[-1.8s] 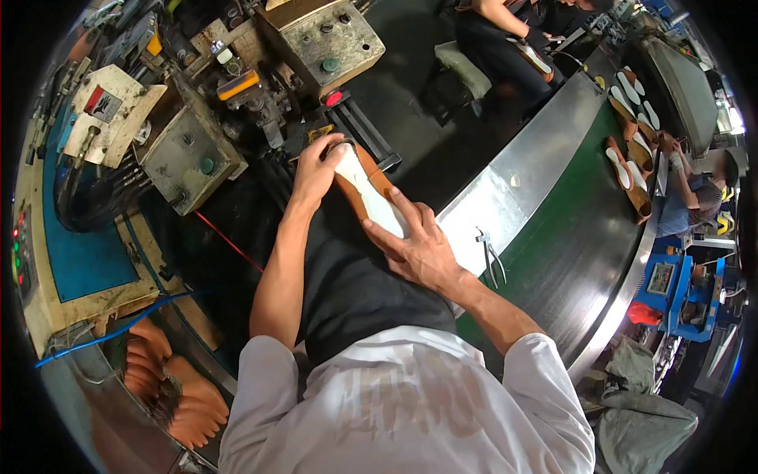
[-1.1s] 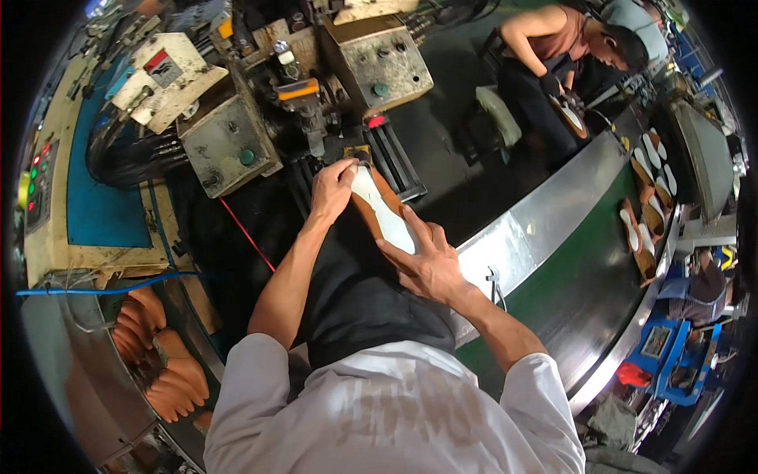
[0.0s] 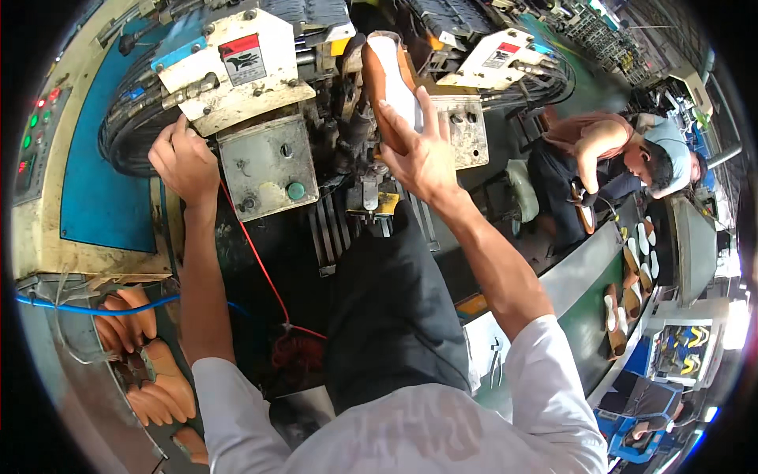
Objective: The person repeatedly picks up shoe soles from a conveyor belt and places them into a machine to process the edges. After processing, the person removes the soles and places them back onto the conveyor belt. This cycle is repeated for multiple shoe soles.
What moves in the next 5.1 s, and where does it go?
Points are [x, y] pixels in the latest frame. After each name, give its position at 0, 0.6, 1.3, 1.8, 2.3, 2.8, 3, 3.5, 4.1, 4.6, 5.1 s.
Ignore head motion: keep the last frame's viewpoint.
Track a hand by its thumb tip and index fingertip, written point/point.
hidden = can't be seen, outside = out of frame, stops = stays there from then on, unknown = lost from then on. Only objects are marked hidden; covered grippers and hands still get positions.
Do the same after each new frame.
tan shoe on last with white insole: [392, 91] [393, 90] [380, 24] [386, 14] [398, 35] stops
left hand: [189, 131]/[185, 115] [185, 130]/[182, 117] [170, 142]/[167, 129] [174, 135]/[172, 125] [179, 128]/[177, 120] [177, 133]/[176, 125] [175, 135]/[174, 127] [177, 134]/[175, 126] [179, 133]/[177, 126] [179, 132]/[177, 125] [187, 136]/[184, 127]
right hand: [390, 148]/[379, 103] [378, 142]/[378, 100] [359, 48]/[362, 18] [365, 44]/[368, 18] [386, 259]/[389, 238] [377, 249]/[382, 239] [377, 249]/[382, 240] [383, 246]/[388, 237] stops

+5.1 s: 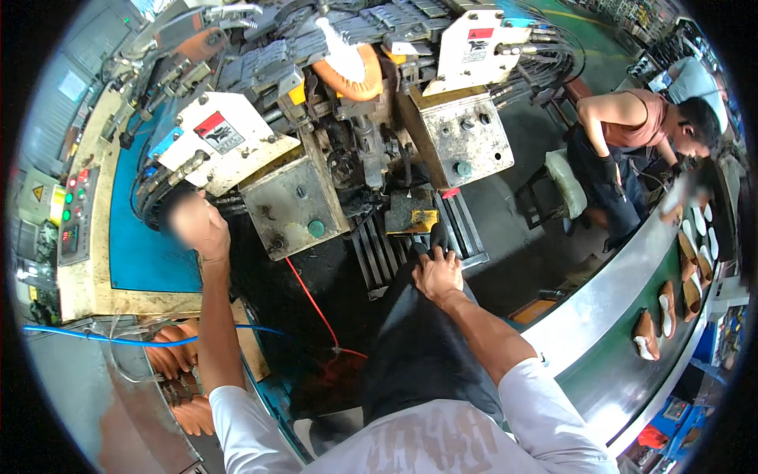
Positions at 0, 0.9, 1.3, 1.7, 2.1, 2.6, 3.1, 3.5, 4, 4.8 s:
tan shoe on last with white insole: [347, 64] [388, 128] [333, 335] [268, 415] [244, 452] [241, 453] [236, 443] hidden hidden hidden
tan shoe on last with white insole: [647, 335] [647, 335] [647, 335] [647, 335] [647, 335] [647, 335] [647, 335] [647, 335] [647, 335] [635, 348]
left hand: [205, 198]/[201, 191] [354, 101]/[361, 110] [295, 250]/[359, 225] [265, 371]/[276, 356] [271, 449]/[248, 447] [268, 458]/[250, 445] [263, 458]/[246, 442] [271, 388]/[273, 385] [506, 355]/[509, 351] [494, 344]/[496, 341]
right hand: [418, 271]/[426, 261] [428, 270]/[435, 259] [435, 265]/[440, 248] [436, 262]/[440, 242] [434, 255]/[437, 234] [438, 263]/[436, 239] [464, 269]/[463, 245] [423, 298]/[423, 274] [561, 361]/[566, 355] [625, 338]/[621, 341]

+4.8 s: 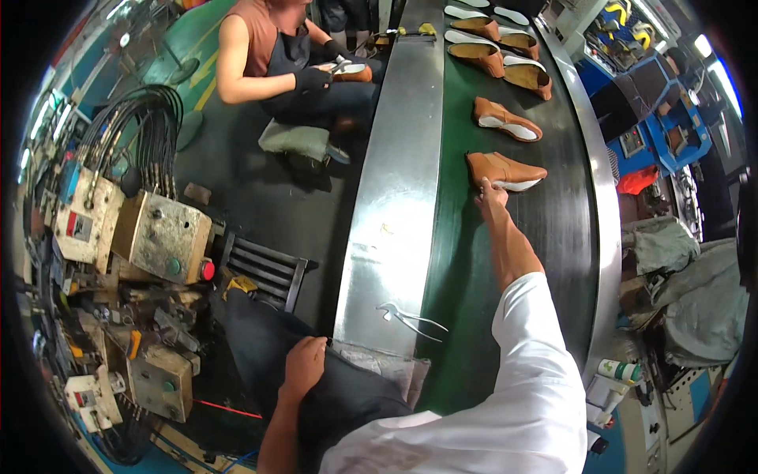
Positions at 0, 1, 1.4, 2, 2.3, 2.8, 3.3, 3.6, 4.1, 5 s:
tan shoe on last with white insole: [505, 172] [488, 290] [476, 318] [286, 390] [264, 418] [247, 387] [201, 398] [88, 381] [94, 354] [68, 334]
left hand: [323, 346]/[325, 341] [320, 349]/[322, 343] [316, 348]/[320, 342] [243, 334]/[235, 312] [220, 374]/[215, 363] [216, 336]/[217, 331] [158, 388]/[158, 381] [117, 434]/[113, 430] [117, 433]/[113, 428] [121, 443]/[120, 437]
right hand: [482, 177]/[485, 182] [475, 318]/[478, 307] [476, 332]/[500, 311] [310, 390]/[315, 336] [289, 410]/[286, 369] [315, 403]/[270, 399] [281, 408]/[230, 405] [144, 367]/[106, 368] [137, 347]/[108, 345] [86, 324]/[72, 315]

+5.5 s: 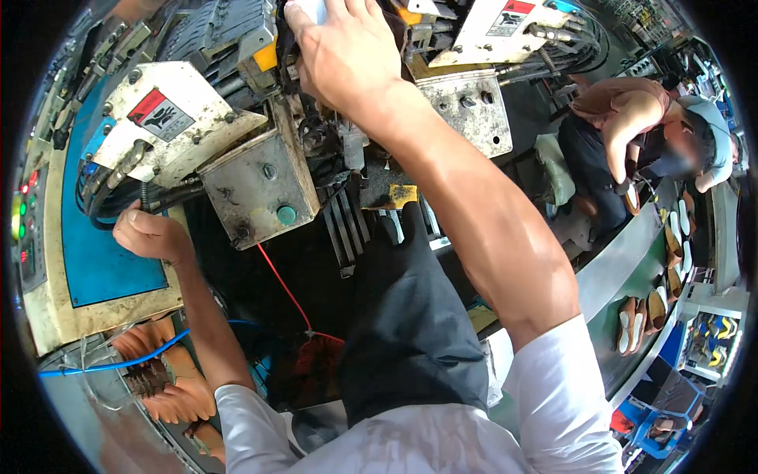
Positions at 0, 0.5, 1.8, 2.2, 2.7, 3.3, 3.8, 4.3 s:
tan shoe on last with white insole: [313, 14] [349, 27] [349, 27] [349, 27] [349, 27] [349, 27] [349, 27] [394, 118]
left hand: [133, 211]/[136, 201] [133, 202]/[136, 197] [133, 213]/[135, 203] [134, 212]/[136, 204] [135, 211]/[137, 205] [154, 201]/[145, 188] [273, 63]/[287, 79] [340, 63]/[350, 76]
right hand: [311, 35]/[306, 4] [393, 244]/[393, 216] [382, 264]/[389, 253] [386, 262]/[391, 251] [386, 261]/[393, 252] [409, 256]/[415, 246] [417, 257]/[421, 244] [419, 254]/[423, 242]

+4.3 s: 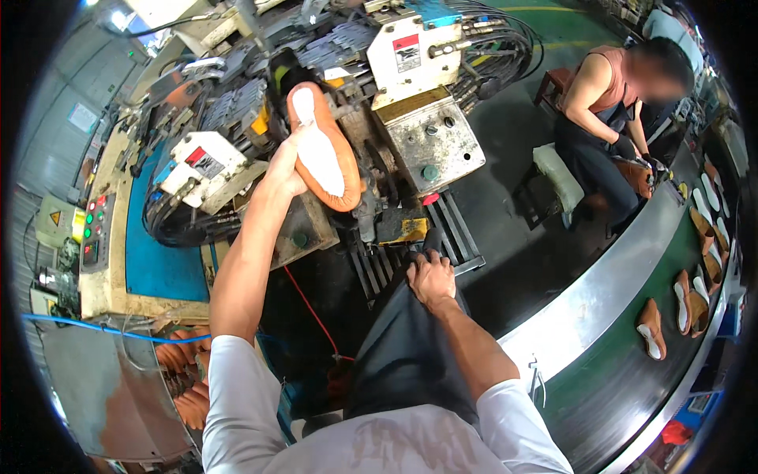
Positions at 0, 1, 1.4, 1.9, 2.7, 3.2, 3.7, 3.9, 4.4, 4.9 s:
tan shoe on last with white insole: hidden [221, 462] [221, 466] [213, 469] [200, 471] [191, 473] outside outside hidden hidden
tan shoe on last with white insole: [322, 147] [243, 447] [237, 447] [226, 452] [213, 450] [212, 454] [208, 448] stops
left hand: [310, 122]/[322, 129] [272, 450]/[250, 438] [265, 453]/[247, 439] [253, 456]/[236, 442] [239, 451]/[224, 438] [237, 452]/[223, 441] [253, 432]/[245, 432] [273, 430]/[267, 429] [276, 353]/[280, 361] [494, 367]/[493, 364]
right hand: [413, 268]/[419, 259] [422, 256]/[424, 237] [427, 262]/[427, 240] [454, 266]/[449, 245] [200, 399]/[172, 377] [190, 430]/[173, 431] [181, 437]/[173, 439] [195, 446]/[185, 447] [394, 305]/[396, 295] [530, 434]/[532, 434]

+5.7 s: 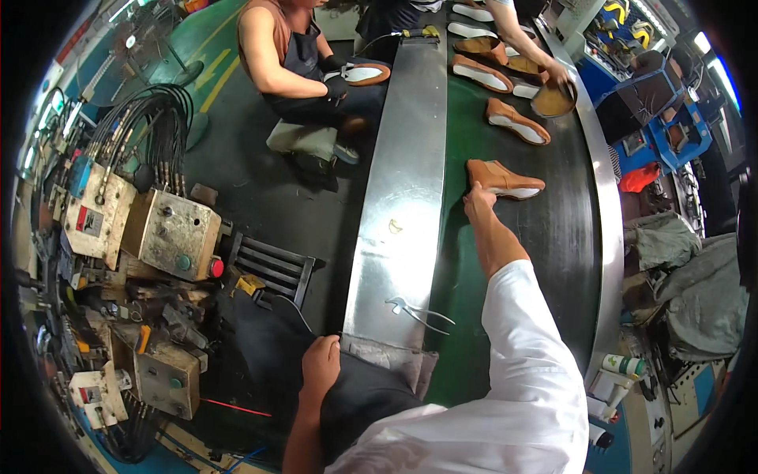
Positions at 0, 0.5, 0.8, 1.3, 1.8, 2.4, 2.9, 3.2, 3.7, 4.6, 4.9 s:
tan shoe on last with white insole: [503, 180] [508, 228] [478, 303] [453, 366] [316, 376] [285, 392] [261, 400] [198, 386] [115, 309] [111, 295] [102, 276]
left hand: [336, 345]/[336, 340] [340, 340]/[341, 335] [336, 349]/[338, 343] [339, 339]/[342, 333] [279, 318]/[276, 296] [233, 362]/[234, 351] [228, 358]/[228, 348] [162, 399]/[154, 389] [127, 426]/[119, 425] stops
right hand: [472, 180]/[471, 189] [498, 246]/[501, 252] [499, 295]/[502, 270] [482, 299]/[504, 270] [338, 358]/[340, 314] [308, 409]/[287, 376] [328, 408]/[292, 407] [263, 416]/[220, 411] [147, 344]/[118, 333] [130, 347]/[102, 334] [111, 336]/[87, 319]

